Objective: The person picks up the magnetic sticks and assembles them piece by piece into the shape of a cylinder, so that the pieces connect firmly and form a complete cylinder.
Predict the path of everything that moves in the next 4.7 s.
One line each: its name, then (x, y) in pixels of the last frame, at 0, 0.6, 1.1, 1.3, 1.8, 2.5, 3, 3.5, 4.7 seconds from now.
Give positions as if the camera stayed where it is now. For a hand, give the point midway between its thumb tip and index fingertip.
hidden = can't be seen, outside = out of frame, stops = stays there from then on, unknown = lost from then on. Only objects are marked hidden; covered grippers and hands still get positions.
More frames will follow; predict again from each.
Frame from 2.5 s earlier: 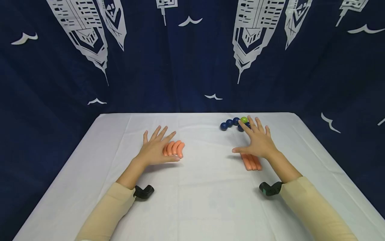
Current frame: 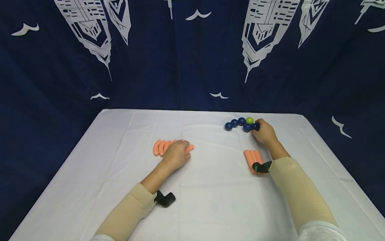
curved orange magnetic stick: (188, 149) (190, 150) (190, 150) (190, 150) (191, 146) (190, 143) (193, 143) (196, 141) (202, 140)
blue magnetic ball: (256, 127) (257, 127) (259, 127) (259, 127) (257, 127) (249, 132) (239, 133) (226, 137) (214, 140)
left hand: (193, 150) (194, 152) (193, 152) (193, 152) (195, 147) (195, 144) (198, 143) (201, 142) (207, 141)
right hand: (260, 126) (262, 127) (264, 127) (264, 127) (262, 127) (254, 131) (243, 133) (230, 137) (218, 140)

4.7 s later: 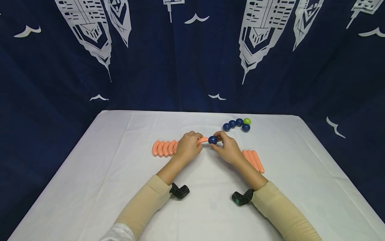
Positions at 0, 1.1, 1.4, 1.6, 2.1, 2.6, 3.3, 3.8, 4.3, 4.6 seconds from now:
curved orange magnetic stick: (201, 140) (207, 141) stops
curved orange magnetic stick: (179, 144) (179, 144) (179, 144) (179, 144) (179, 144) (179, 144) (181, 146) (183, 148) (191, 147) (194, 150)
blue magnetic ball: (212, 140) (216, 148) stops
left hand: (205, 141) (212, 141) (213, 141) (214, 142) (203, 139) (183, 139) (187, 144) (188, 147) (195, 146) (200, 149)
right hand: (216, 140) (218, 148) stops

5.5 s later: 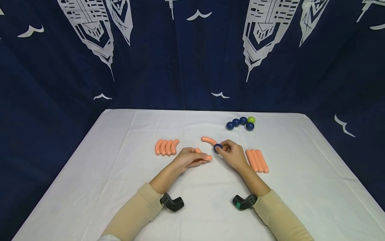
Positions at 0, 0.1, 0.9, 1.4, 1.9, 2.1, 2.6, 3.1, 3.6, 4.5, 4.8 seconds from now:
curved orange magnetic stick: (209, 140) (209, 140) (209, 140) (208, 141) (207, 142) (207, 142) (207, 142) (208, 142) (209, 143) (201, 148) (201, 151)
curved orange magnetic stick: (202, 155) (203, 156) (210, 156) (213, 156) (215, 157) (215, 158) (214, 160) (213, 160) (212, 161) (219, 159) (219, 157)
blue magnetic ball: (218, 147) (218, 147) (218, 147) (218, 148) (218, 147) (218, 148) (218, 148) (218, 147) (218, 148) (210, 145) (210, 146)
left hand: (209, 156) (211, 156) (212, 154) (217, 155) (218, 158) (218, 158) (218, 155) (208, 140) (211, 140) (205, 149) (205, 149)
right hand: (222, 147) (222, 147) (222, 147) (223, 147) (222, 147) (221, 147) (222, 147) (223, 147) (222, 149) (214, 145) (214, 146)

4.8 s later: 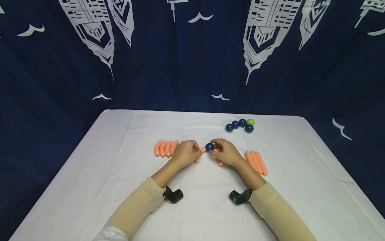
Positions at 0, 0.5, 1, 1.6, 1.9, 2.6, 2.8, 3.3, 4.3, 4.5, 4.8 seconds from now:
curved orange magnetic stick: (200, 152) (198, 160) (197, 162) (200, 166) (201, 168) (207, 169) stops
curved orange magnetic stick: (219, 159) (220, 155) (219, 155) (214, 152) (213, 151) stops
blue magnetic ball: (209, 147) (210, 147) (208, 148) (203, 150) (201, 153) stops
left hand: (205, 151) (217, 146) (216, 147) (210, 149) (207, 152) (206, 156) stops
right hand: (214, 147) (221, 155) (220, 154) (216, 152) (213, 152) (212, 150) (212, 150) (222, 141) (250, 122) (253, 124) (254, 127)

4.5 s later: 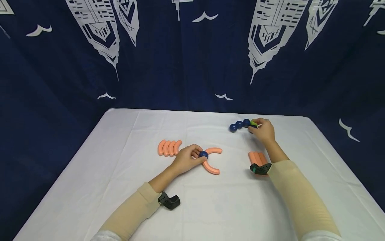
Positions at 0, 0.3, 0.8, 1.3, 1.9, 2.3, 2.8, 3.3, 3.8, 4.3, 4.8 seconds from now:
blue magnetic ball: (253, 129) (254, 128) (254, 130) (251, 130) (244, 133) (240, 136) (230, 142) (224, 148) (224, 149) (223, 147) (221, 147)
right hand: (257, 125) (258, 128) (259, 130) (256, 130) (249, 133) (245, 135) (234, 141) (229, 148) stops

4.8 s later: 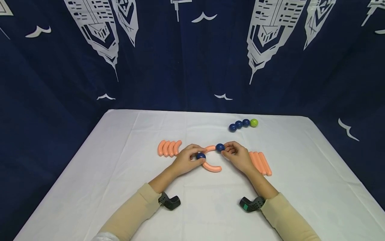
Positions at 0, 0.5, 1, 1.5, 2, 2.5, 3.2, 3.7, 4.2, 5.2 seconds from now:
green magnetic ball: (254, 123) (254, 123) (254, 123) (254, 123) (254, 123) (254, 123) (254, 122) (257, 123) (256, 125) (238, 136)
right hand: (227, 149) (227, 147) (236, 135) (248, 125) (261, 119) (263, 124) (258, 123) (261, 124) (260, 125) (242, 137)

